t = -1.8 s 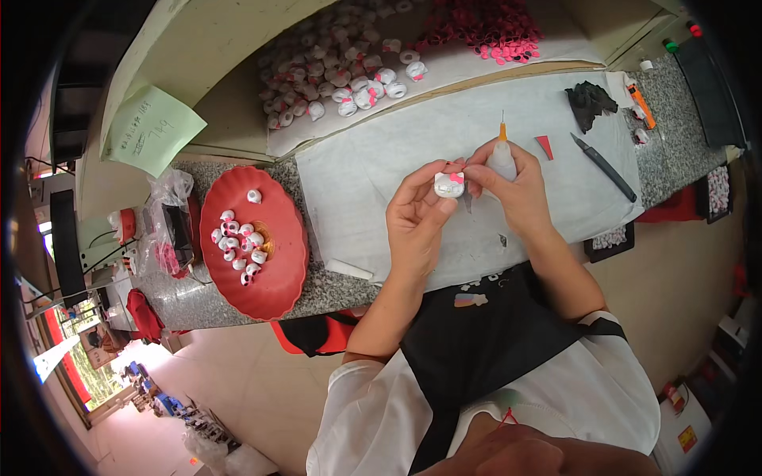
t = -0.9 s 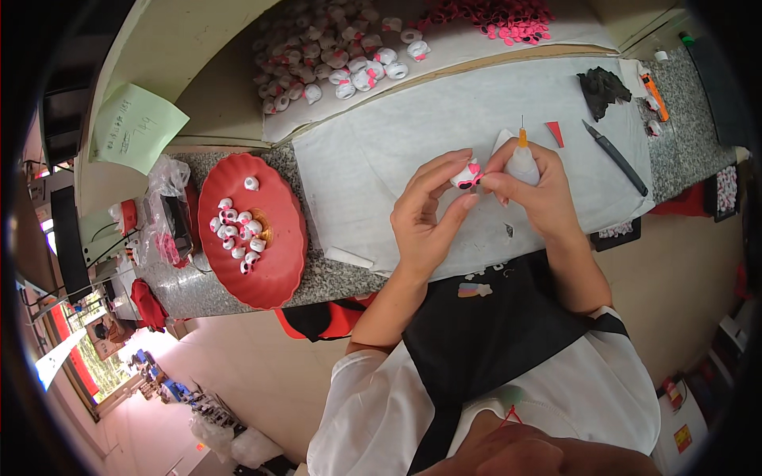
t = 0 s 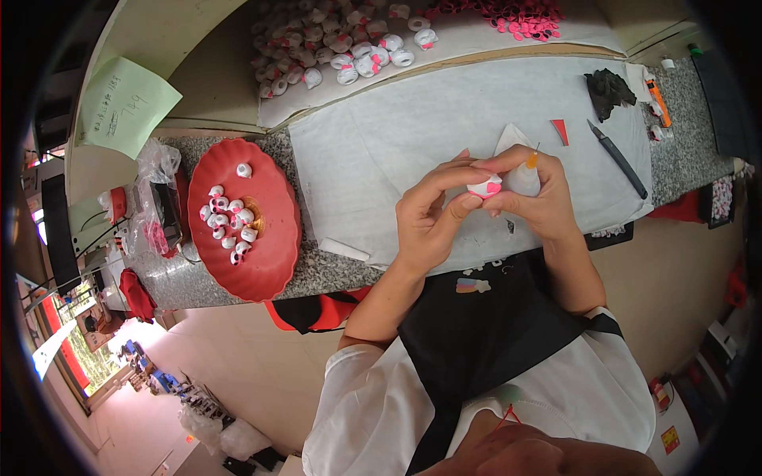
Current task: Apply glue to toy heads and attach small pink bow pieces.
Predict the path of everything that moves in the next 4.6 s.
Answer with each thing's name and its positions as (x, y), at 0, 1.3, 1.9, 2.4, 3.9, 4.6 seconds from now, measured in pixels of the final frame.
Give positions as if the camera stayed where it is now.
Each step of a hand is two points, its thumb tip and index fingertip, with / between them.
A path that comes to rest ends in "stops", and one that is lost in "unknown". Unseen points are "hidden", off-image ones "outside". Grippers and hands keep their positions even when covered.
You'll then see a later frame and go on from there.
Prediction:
translucent glue bottle with orange nozzle: (525, 177) (516, 149) (562, 148) (522, 156) (554, 167) (525, 172)
white cat toy head with pink bow: (485, 186) hidden (449, 157) (452, 156) (463, 163) (469, 167)
pink toy sunglasses: (486, 195) hidden (455, 164) (457, 162) (466, 170) (473, 174)
small white folded tissue: (511, 138) (464, 161) (519, 162) (498, 149) stops
left hand: (480, 199)/(484, 174) (450, 168)/(449, 141) (436, 168)/(442, 136) (440, 165)/(447, 140) (474, 179)/(465, 144) (477, 184)/(470, 147)
right hand: (489, 200)/(482, 167) (481, 160)/(488, 147) (532, 152)/(533, 145) (486, 169)/(484, 137) (523, 165)/(524, 156) (514, 171)/(507, 155)

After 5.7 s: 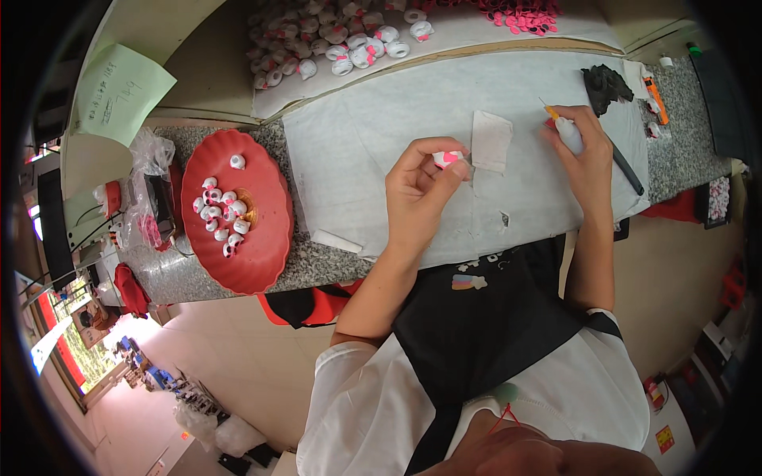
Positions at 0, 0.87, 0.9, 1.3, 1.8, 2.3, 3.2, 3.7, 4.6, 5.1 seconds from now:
translucent glue bottle with orange nozzle: (568, 133) (543, 150) (545, 151) (540, 144) (532, 139) (526, 113) (537, 124) (523, 110) (549, 114) (545, 119)
white cat toy head with pink bow: (448, 158) (298, 195) (269, 210) hidden hidden hidden hidden hidden hidden hidden
white cat toy head with pink bow: (421, 31) (421, 31) (421, 31) (421, 31) (421, 31) (428, 7) (403, 124) (401, 91) (390, 133) (381, 168)
left hand: (464, 167)/(459, 145) (279, 192)/(304, 181) (242, 211)/(268, 199) (391, 65)/(375, 45) (412, 31)/(403, 20) (423, 15)/outside (403, 131)/(395, 106) (401, 99)/(396, 82) (65, 319)/(73, 341) (376, 184)/(328, 115)
right hand: (554, 133)/(560, 113) (524, 147)/(526, 133) (526, 148)/(529, 134) (525, 151)/(530, 124) (526, 155)/(541, 128) (514, 130)/(530, 106) (533, 140)/(537, 117) (513, 121)/(521, 96) (536, 120)/(533, 91) (537, 128)/(546, 98)

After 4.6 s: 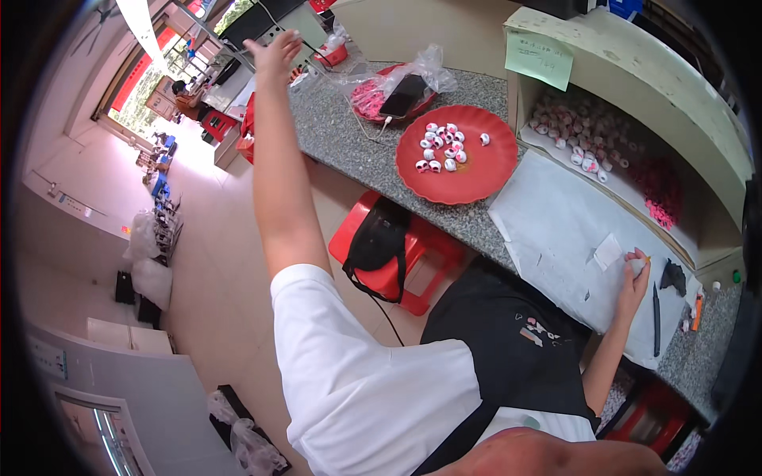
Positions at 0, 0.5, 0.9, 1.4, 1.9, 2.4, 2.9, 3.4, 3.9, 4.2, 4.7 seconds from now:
translucent glue bottle with orange nozzle: (637, 267) (635, 264) (638, 265) (623, 262) (619, 262) (620, 264) (618, 263) (615, 263) (639, 261) (656, 242) (639, 218)
white cat toy head with pink bow: (584, 199) (579, 201) (590, 221) (586, 228) (588, 229) (588, 230) (588, 233) (587, 235) (568, 209) (402, 99) (494, 121)
left hand: (287, 30)/(249, 46) (572, 205)/(569, 167) (584, 231)/(587, 214) (582, 239)/(583, 219) (583, 242)/(585, 221) (583, 241)/(586, 221) (583, 245)/(587, 224) (582, 249)/(587, 228) (565, 220)/(557, 181) (399, 106)/(386, 85) (490, 126)/(481, 98)
right hand: (630, 265)/(637, 250) (628, 266)/(642, 255) (633, 269)/(644, 265) (604, 267)/(635, 259) (596, 266)/(629, 256) (595, 267)/(630, 256) (593, 268)/(628, 254) (591, 269)/(624, 255) (632, 262)/(646, 261) (651, 248)/(658, 234) (643, 225)/(647, 217)

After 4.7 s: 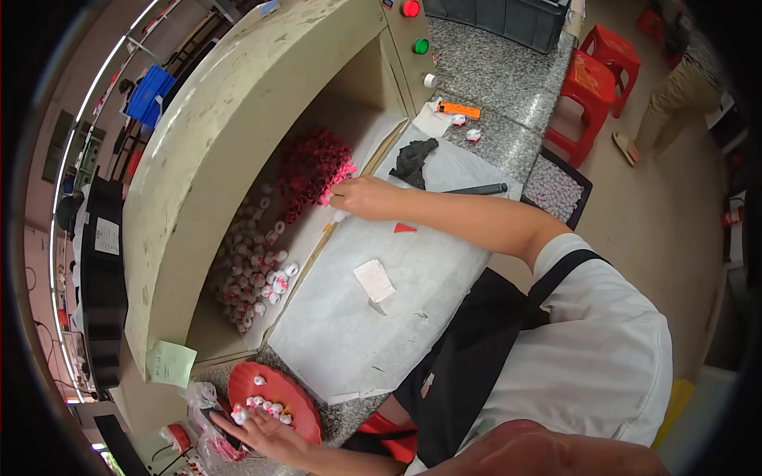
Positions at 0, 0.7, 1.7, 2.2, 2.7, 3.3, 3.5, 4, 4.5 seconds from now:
translucent glue bottle with orange nozzle: (341, 214) (376, 272) (375, 285) (378, 293) (378, 289) (377, 293) (378, 293) (378, 292) (379, 267)
white cat toy head with pink bow: (239, 414) (372, 304) (363, 309) (375, 312) (373, 310) (370, 311) (372, 310) (366, 315) (249, 386)
pink toy sunglasses: hidden (354, 287) (357, 319) (370, 322) (370, 318) (367, 320) (366, 320) hidden hidden
left hand: (245, 422)/(219, 411) (370, 316)/(341, 290) (362, 321)/(343, 310) (368, 328)/(355, 315) (370, 324)/(355, 311) unknown
right hand: (349, 208)/(340, 201) (363, 292)/(356, 286) (365, 310)/(364, 296) (373, 323)/(361, 309) (375, 322)/(364, 305) (374, 319)/(358, 307) (372, 319)/(357, 307) (376, 318)/(361, 307) (371, 288)/(352, 268)

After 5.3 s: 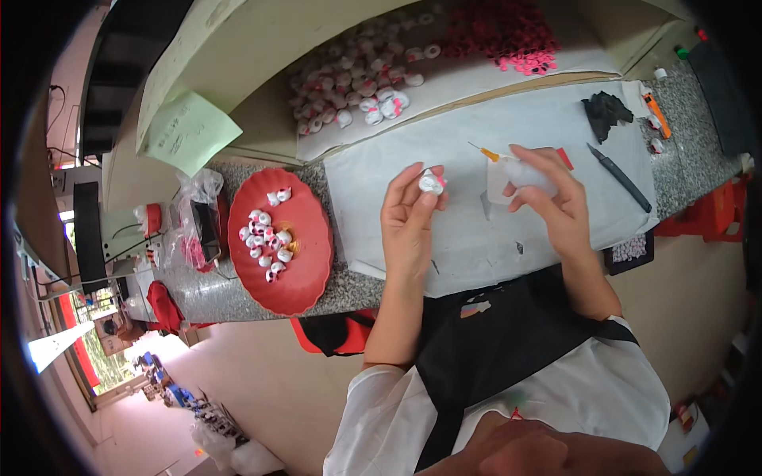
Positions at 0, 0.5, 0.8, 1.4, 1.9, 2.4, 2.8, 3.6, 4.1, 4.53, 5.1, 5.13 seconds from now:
translucent glue bottle with orange nozzle: (525, 175) (513, 228) (506, 237) (509, 237) (506, 239) (512, 236) (538, 95) (534, 152) (513, 199) (508, 200) (497, 199) (498, 199)
white cat toy head with pink bow: (432, 182) (434, 201) (438, 202) (440, 203) (446, 206) (448, 202) (430, 196) (429, 188) (455, 199) (460, 203) (458, 210) (459, 210)
pink toy sunglasses: hidden hidden hidden hidden hidden hidden hidden (496, 151) (468, 214) (463, 211) (460, 220) (462, 220)
left hand: (432, 194)/(420, 170) (437, 215)/(421, 186) (444, 218)/(426, 188) (443, 217)/(427, 187) (451, 220)/(434, 191) (455, 218)/(438, 191) (434, 211)/(415, 186) (435, 204)/(419, 178) (457, 212)/(442, 189) (459, 215)/(451, 194) (457, 224)/(450, 199) (458, 224)/(451, 200)
right hand: (520, 196)/(512, 160) (497, 248)/(528, 210) (485, 263)/(516, 224) (484, 262)/(517, 223) (482, 262)/(513, 224) (489, 255)/(516, 221) (524, 109)/(527, 89) (504, 160)/(509, 152) (482, 218)/(483, 207) (477, 214)/(481, 207) (468, 224)/(463, 193) (469, 223)/(463, 193)

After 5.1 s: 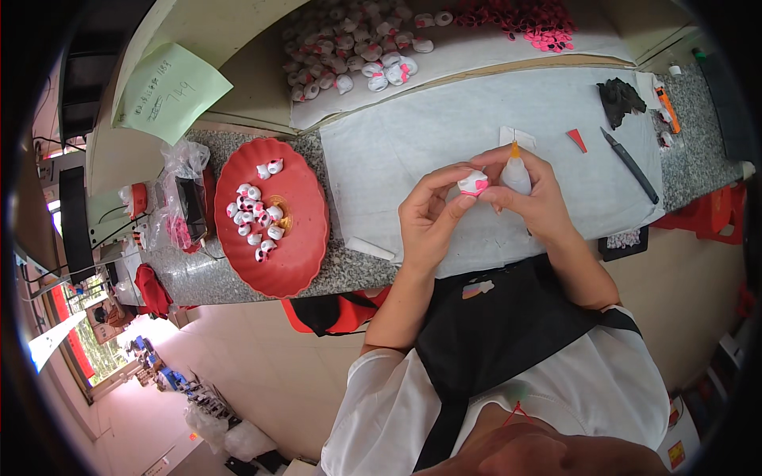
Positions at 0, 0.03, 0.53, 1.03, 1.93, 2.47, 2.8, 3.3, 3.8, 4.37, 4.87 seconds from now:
translucent glue bottle with orange nozzle: (516, 174) (517, 174) (517, 183) (517, 180) (518, 180) (506, 175) (532, 152) (530, 152) (567, 175) (536, 212) (541, 211)
white cat toy head with pink bow: (473, 183) (474, 183) (484, 196) (482, 188) (482, 192) (466, 184) hidden hidden hidden hidden hidden
pink toy sunglasses: (475, 194) (476, 194) (485, 206) (482, 199) (481, 203) hidden hidden hidden hidden hidden hidden
white cat toy head with pink bow: (396, 74) (396, 74) (396, 74) (396, 74) (396, 74) (396, 74) (396, 74) (426, 109) (457, 165) (460, 171) (461, 173)
left hand: (471, 198)/(465, 171) (472, 199)/(466, 171) (478, 208)/(477, 186) (478, 205)/(477, 180) (480, 208)/(475, 185) (464, 198)/(459, 180) (337, 150)/(316, 129) (435, 114)/(426, 96) (458, 179)/(450, 152) (465, 188)/(448, 158) (466, 192)/(450, 159)
right hand: (483, 199)/(478, 165) (484, 198)/(478, 165) (487, 213)/(487, 186) (491, 205)/(482, 178) (491, 205)/(481, 179) (481, 196)/(469, 162) (516, 174)/(511, 127) (533, 166)/(527, 134) (557, 188)/(575, 158) (514, 236)/(546, 202) (518, 235)/(551, 201)

